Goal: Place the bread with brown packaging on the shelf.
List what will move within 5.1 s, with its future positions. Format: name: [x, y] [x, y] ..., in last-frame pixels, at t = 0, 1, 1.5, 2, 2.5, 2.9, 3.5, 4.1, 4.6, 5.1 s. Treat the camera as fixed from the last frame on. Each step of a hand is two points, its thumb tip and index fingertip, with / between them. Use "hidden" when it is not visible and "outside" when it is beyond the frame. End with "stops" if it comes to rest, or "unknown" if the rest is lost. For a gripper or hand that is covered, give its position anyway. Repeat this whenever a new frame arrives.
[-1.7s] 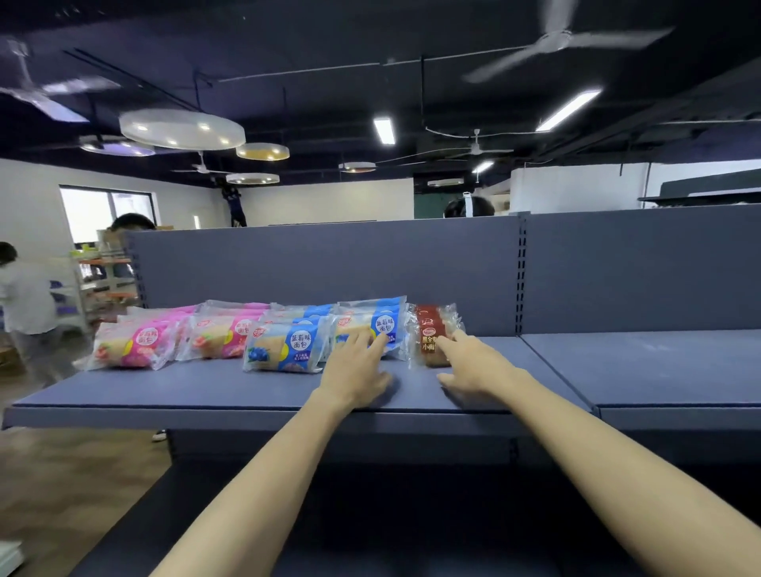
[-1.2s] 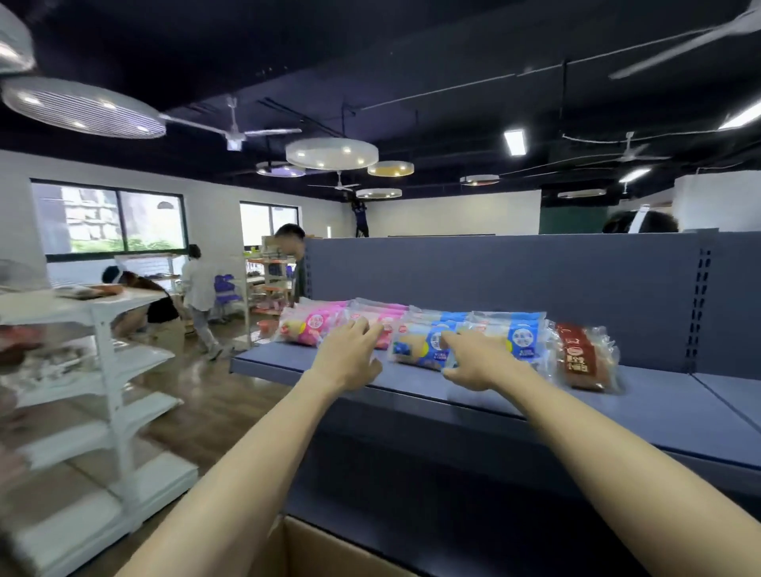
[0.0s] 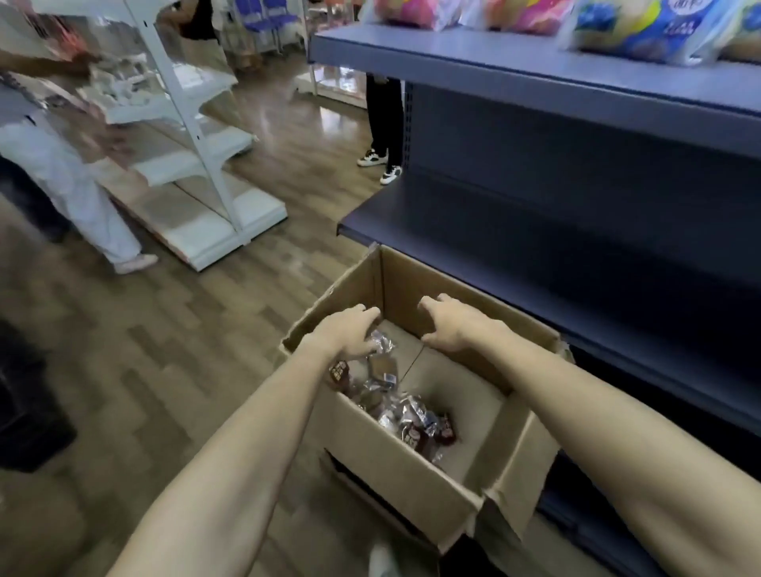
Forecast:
small bread in brown wrapper: [390, 421] [424, 430] [439, 435] [434, 417] [428, 391] [430, 374] [420, 300] [424, 117] outside outside
right hand: [421, 339]/[422, 309] [460, 426]/[457, 393] [460, 422]/[461, 394] [449, 420]/[447, 397] [446, 422]/[429, 377] [444, 391]/[435, 359] [438, 314]/[433, 285] [461, 136]/[452, 90] [749, 16]/outside outside

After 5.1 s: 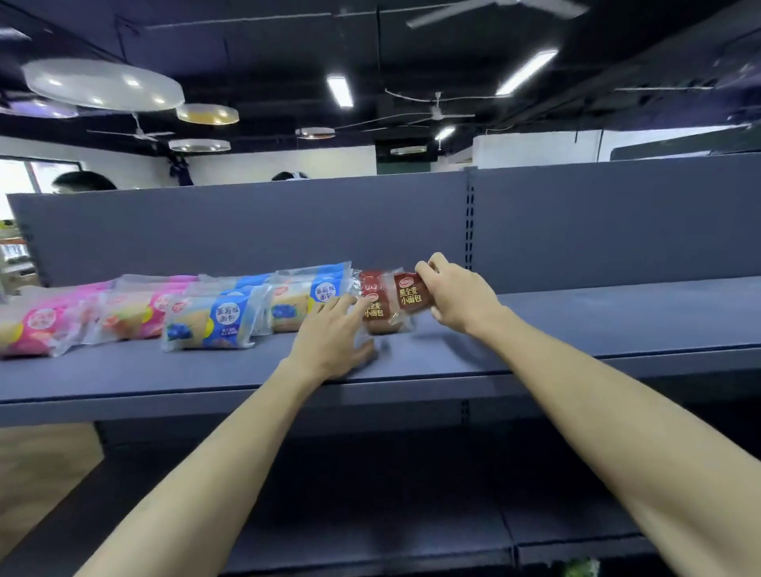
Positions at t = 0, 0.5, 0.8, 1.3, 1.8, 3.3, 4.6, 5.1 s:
small bread in brown wrapper: [410, 292] [383, 313] [382, 317] [386, 319] [382, 316] hidden hidden hidden
left hand: [372, 341]/[362, 309] [376, 328]/[348, 294] [370, 331]/[347, 290] [366, 333]/[351, 297] [358, 335]/[353, 308] outside unknown
right hand: [439, 300]/[426, 273] [405, 324]/[398, 289] [399, 332]/[391, 295] [405, 332]/[391, 292] [381, 336]/[377, 320] outside outside outside

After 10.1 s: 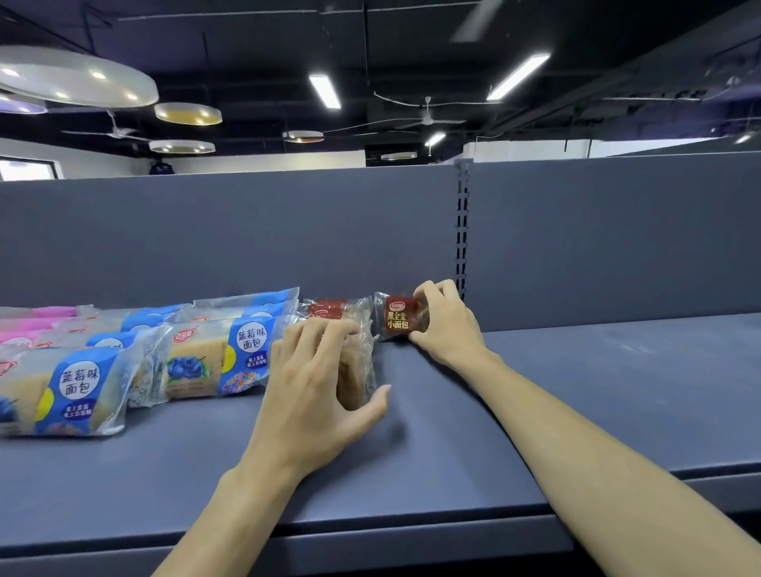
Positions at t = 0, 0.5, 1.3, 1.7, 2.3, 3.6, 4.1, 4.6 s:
left hand: [386, 387]/[361, 338] [385, 386]/[358, 338] [378, 383]/[357, 339] [372, 384]/[356, 337] outside outside outside outside
right hand: [415, 332]/[418, 301] [402, 325]/[408, 302] [407, 344]/[402, 328] [407, 392]/[403, 367] [98, 471]/[107, 406] outside outside outside

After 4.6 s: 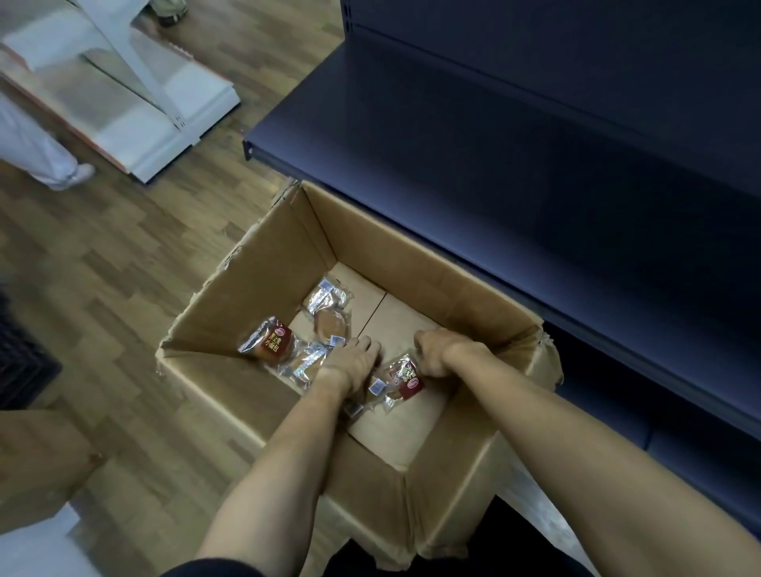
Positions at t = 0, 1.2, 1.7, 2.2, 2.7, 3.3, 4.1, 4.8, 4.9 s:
small bread in brown wrapper: [372, 388] [396, 355] [404, 360] [377, 321] [322, 300] [253, 245] hidden hidden hidden
left hand: [358, 390]/[374, 350] [395, 380]/[382, 335] [398, 392]/[393, 346] [370, 350]/[365, 306] [324, 327]/[313, 274] [231, 317]/[176, 198] unknown
right hand: [419, 365]/[419, 347] [427, 367]/[432, 350] [423, 370]/[425, 334] [391, 359]/[385, 291] [346, 326]/[339, 263] [300, 259]/[286, 197] unknown

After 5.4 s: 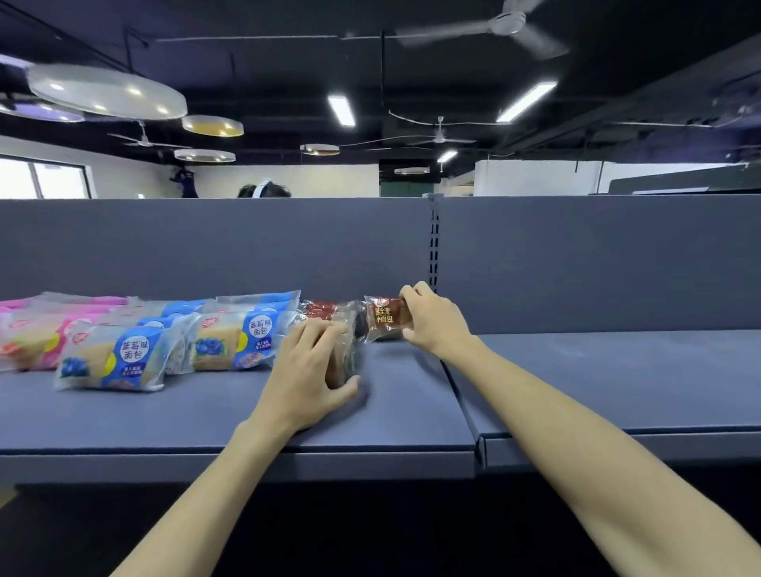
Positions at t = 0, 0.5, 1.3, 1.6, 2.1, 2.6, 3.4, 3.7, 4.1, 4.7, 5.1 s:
left hand: [357, 379]/[345, 333] [356, 374]/[343, 338] [357, 374]/[342, 341] [357, 375]/[343, 343] [354, 373]/[343, 340] [353, 368]/[342, 337] [347, 371]/[339, 342] [291, 382]/[291, 353] outside outside outside
right hand: [411, 326]/[412, 306] [385, 339]/[399, 314] [381, 345]/[392, 310] [383, 335]/[392, 314] [384, 325]/[392, 312] [379, 345]/[375, 343] [393, 378]/[387, 377] [339, 363]/[338, 359] [64, 385]/[63, 378] outside outside

